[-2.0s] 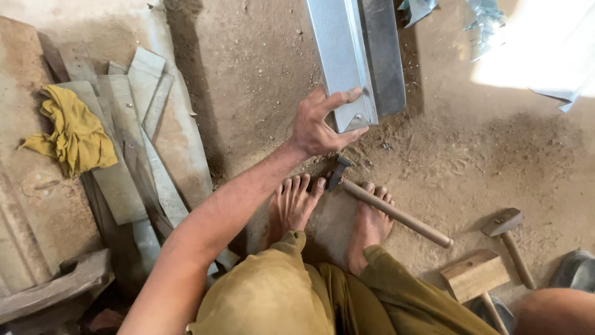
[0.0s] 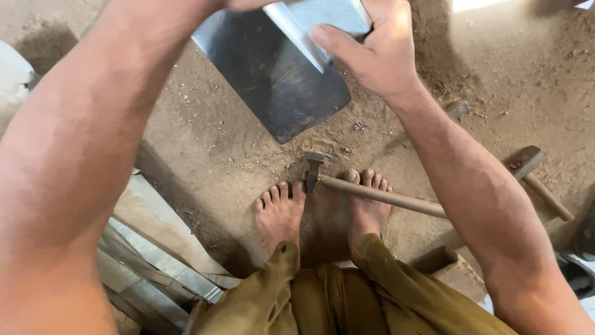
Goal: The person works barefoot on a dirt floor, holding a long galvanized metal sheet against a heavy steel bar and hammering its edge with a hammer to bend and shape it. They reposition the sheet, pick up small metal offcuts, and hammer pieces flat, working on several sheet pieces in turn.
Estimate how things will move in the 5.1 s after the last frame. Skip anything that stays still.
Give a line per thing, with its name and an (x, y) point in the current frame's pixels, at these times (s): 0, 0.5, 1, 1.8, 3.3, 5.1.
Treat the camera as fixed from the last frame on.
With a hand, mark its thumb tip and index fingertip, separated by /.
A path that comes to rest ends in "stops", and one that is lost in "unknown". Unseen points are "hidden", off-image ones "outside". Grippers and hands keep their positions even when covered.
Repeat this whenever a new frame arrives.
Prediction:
long folded galvanized metal channel: (316, 23) (319, 76) (319, 69) (319, 58) (290, 3) (237, 19)
large cross-peen hammer with light wooden handle: (456, 114) (456, 114) (456, 114) (400, 155) (433, 148) (487, 163)
small dark-headed hammer with long handle: (372, 194) (372, 194) (372, 194) (372, 194) (372, 194) (367, 176)
right hand: (317, 33)/(323, 14) (329, 96)/(322, 87) (420, 126)/(444, 103) (423, 193)/(432, 188) (433, 172)/(442, 179) (335, 161)/(327, 116)

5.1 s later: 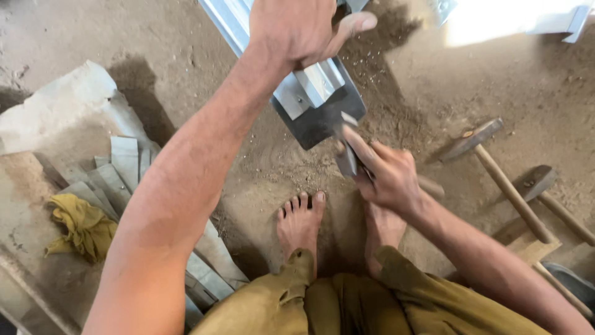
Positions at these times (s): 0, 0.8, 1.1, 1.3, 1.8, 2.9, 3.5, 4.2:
long folded galvanized metal channel: (274, 51) outside outside outside outside (247, 22) (262, 40) (272, 53)
small dark-headed hammer with long handle: (381, 167) (497, 200) (497, 200) (497, 200) (497, 200) (497, 200) (402, 198) (388, 113)
small triangular metal piece: hidden (418, 116) (420, 117) (419, 117) (393, 146) hidden hidden hidden
left hand: (374, 18)/(330, 12) outside outside outside (288, 115)/(336, 78) (342, 166)/(331, 111) (325, 125)/(304, 101) (314, 122)/(304, 101)
right hand: (353, 168)/(347, 126) (431, 106)/(441, 100) (418, 128)/(431, 101) (428, 132)/(431, 100) (382, 157)/(400, 129) (336, 191)/(390, 106) (393, 208)/(407, 198) (386, 98)/(410, 100)

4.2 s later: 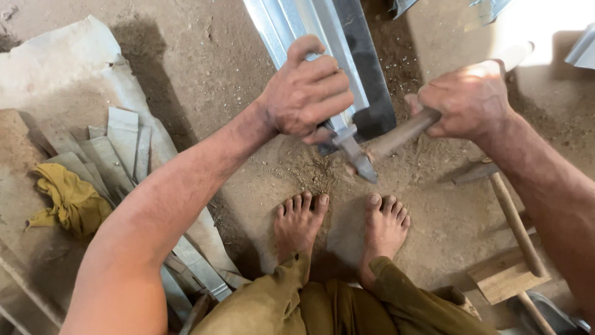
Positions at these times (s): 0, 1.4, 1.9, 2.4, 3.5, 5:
long folded galvanized metal channel: (302, 42) (304, 90) (307, 90) (289, 96) (309, 81) (314, 65)
large cross-peen hammer with light wooden handle: (509, 209) (509, 209) (509, 209) (509, 209) (411, 202) outside
small dark-headed hammer with long handle: (414, 128) (384, 223) stops
small triangular metal piece: hidden (343, 155) (344, 155) (326, 155) hidden (348, 137)
left hand: (335, 125)/(328, 101) (355, 160)/(336, 119) (358, 162)/(337, 122) (342, 159)/(323, 120) (346, 150)/(336, 113) (356, 144)/(342, 108)
right hand: (411, 108)/(436, 114) (402, 155)/(403, 145) (403, 156)/(407, 152) (392, 143)/(397, 128) (413, 225)/(427, 215) (506, 228)/(484, 224)

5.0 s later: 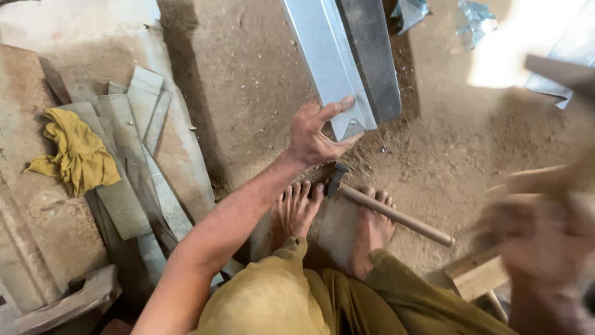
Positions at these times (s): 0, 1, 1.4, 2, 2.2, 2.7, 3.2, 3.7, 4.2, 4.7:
long folded galvanized metal channel: (330, 61) (367, 72) (360, 76) (364, 71) (367, 70) (367, 66) (399, 91) (372, 77) (419, 89) (374, 70)
large cross-peen hammer with light wooden handle: (562, 140) (474, 178) (474, 178) (474, 178) (474, 178) (474, 178) (474, 178) (474, 178) (474, 178) (462, 203)
small dark-headed hammer with long handle: (386, 211) (374, 185) (369, 194) (366, 218) stops
left hand: (357, 137)/(351, 100) (349, 108)/(365, 67) (338, 90)/(356, 48) (343, 88)/(360, 45) (345, 85)/(362, 39) (354, 78)/(355, 42) (424, 55)/(402, 54) (354, 139)/(380, 69) (401, 126)/(407, 66) (374, 128)/(399, 75)
right hand: (493, 196)/(474, 196) (407, 206)/(403, 193) (390, 212)/(398, 202) (392, 158)/(394, 152) (388, 145)/(393, 137) (370, 117)/(400, 78) (397, 105)/(391, 98) (376, 112)/(365, 108) (439, 173)/(461, 165) (444, 243)/(451, 239)

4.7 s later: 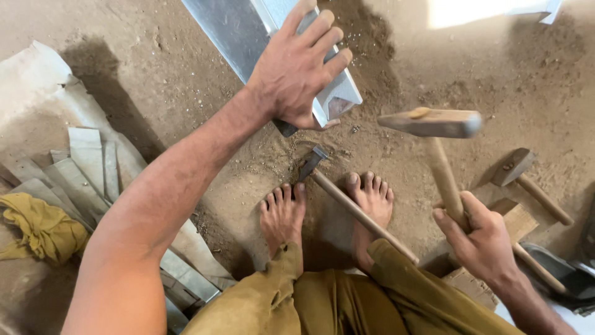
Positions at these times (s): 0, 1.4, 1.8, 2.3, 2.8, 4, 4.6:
long folded galvanized metal channel: (311, 51) (307, 52) (306, 36) (305, 31) (293, 20) (239, 20) outside
large cross-peen hammer with light wooden handle: (443, 172) (456, 204) (423, 190) (393, 143) (477, 158) stops
small dark-headed hammer with long handle: (353, 207) (353, 207) (353, 207) (353, 207) (337, 192) (313, 169) (342, 190)
left hand: (334, 112)/(340, 49) (330, 121)/(337, 55) (330, 118)/(336, 54) (329, 116)/(337, 54) (317, 89)/(348, 47) outside/(286, 4) (220, 6)/outside
right hand: (443, 212)/(452, 205) (423, 190)/(437, 190) (419, 199)/(436, 204) (414, 180)/(417, 181) (354, 199)/(356, 179) (305, 158)/(303, 133) (337, 189)/(334, 168)

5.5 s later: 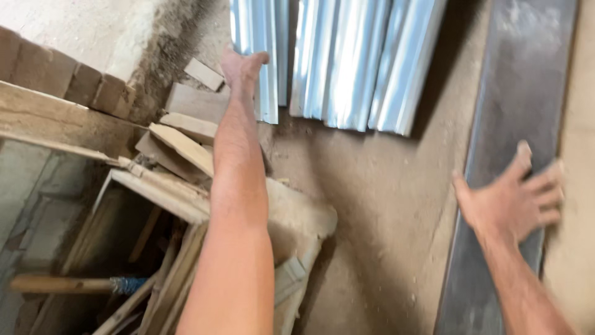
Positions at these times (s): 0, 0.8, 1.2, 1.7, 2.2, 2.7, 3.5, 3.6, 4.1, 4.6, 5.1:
long folded galvanized metal channel: (255, 42) (281, 37) (280, 38) (280, 38) hidden hidden hidden hidden hidden hidden hidden
left hand: (268, 63)/(234, 46) (287, 61)/(268, 54) (275, 12)/(244, 10) outside outside outside outside outside outside outside outside
right hand: (459, 180)/(530, 150) (466, 194)/(538, 164) (464, 186)/(536, 153) (581, 259)/outside outside outside outside outside outside outside outside

